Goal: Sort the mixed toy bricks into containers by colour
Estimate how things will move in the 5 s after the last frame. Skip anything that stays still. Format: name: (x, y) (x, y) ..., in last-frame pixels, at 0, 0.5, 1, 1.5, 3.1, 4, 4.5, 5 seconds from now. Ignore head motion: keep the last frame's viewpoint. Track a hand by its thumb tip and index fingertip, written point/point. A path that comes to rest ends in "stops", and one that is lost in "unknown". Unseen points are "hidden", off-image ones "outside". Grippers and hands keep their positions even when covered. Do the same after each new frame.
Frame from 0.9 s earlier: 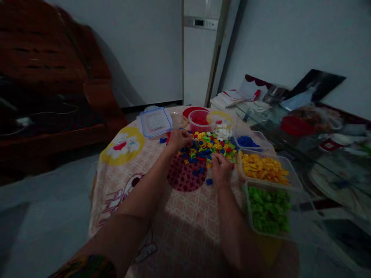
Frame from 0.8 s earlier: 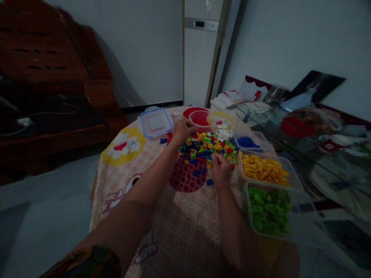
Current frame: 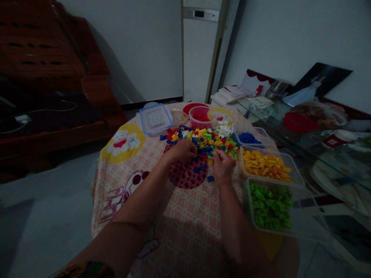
left hand: (193, 155)/(194, 158) (195, 164)/(197, 166) (197, 147)/(199, 149) (197, 107)/(199, 103) (215, 157)/(216, 155) (198, 117)/(199, 112) (206, 145)/(210, 145) (208, 156)/(209, 154)
right hand: (215, 152)/(211, 152) (223, 151)/(219, 149) (223, 151)/(220, 150) (234, 155)/(233, 147) (227, 153)/(226, 149) stops

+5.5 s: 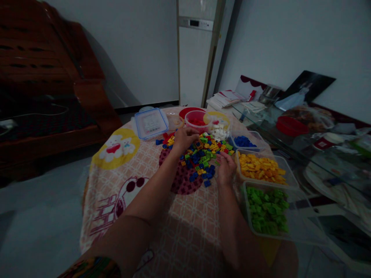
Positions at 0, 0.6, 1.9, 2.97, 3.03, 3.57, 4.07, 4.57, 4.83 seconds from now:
left hand: (198, 137)/(198, 136) (197, 132)/(196, 125) (196, 162)/(200, 165) (196, 148)/(195, 148) (196, 146)/(194, 145) (193, 110)/(193, 102) (193, 159)/(195, 160) (197, 157)/(196, 157) (202, 154)/(197, 158)

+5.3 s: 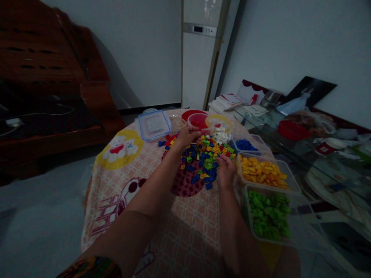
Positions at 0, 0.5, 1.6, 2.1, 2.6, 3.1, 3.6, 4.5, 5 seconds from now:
left hand: (201, 134)/(200, 132) (191, 130)/(191, 124) (174, 142)/(177, 139) (173, 142)/(176, 140) (174, 142)/(178, 140) stops
right hand: (221, 159)/(218, 156) (223, 159)/(220, 155) (205, 176)/(211, 161) (198, 181)/(201, 169) (214, 159)/(213, 152) (227, 153)/(225, 153) (243, 144)/(248, 143) (206, 153)/(208, 155) (217, 145)/(214, 145)

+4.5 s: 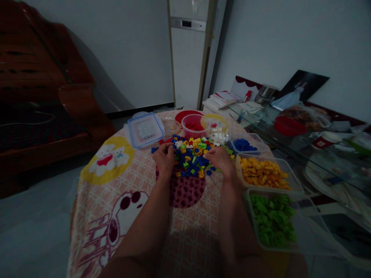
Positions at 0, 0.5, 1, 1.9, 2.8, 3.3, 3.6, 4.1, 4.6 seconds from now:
right hand: (204, 156)/(206, 159) (214, 147)/(211, 147) (235, 144)/(239, 139) (220, 163)/(216, 159) (224, 146)/(221, 141) (210, 152)/(208, 148) (209, 152)/(208, 149) (231, 142)/(236, 141) (231, 144)/(233, 140)

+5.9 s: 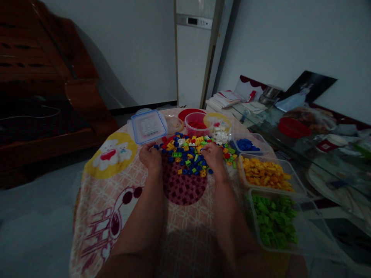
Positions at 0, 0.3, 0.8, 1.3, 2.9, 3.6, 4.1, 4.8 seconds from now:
right hand: (202, 151)/(202, 151) (204, 150)/(206, 150) (212, 148)/(213, 147) (232, 144)/(235, 143) (229, 141)/(231, 143) (235, 144)/(239, 138) (243, 138)/(242, 133) (243, 137)/(243, 138)

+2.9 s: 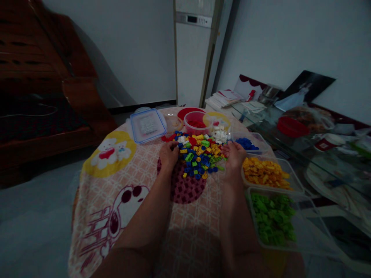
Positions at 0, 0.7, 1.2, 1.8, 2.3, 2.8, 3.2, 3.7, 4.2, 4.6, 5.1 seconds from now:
right hand: (228, 140)/(230, 142) (234, 143)/(238, 137) (242, 137)/(241, 132) (243, 136)/(242, 137) unknown

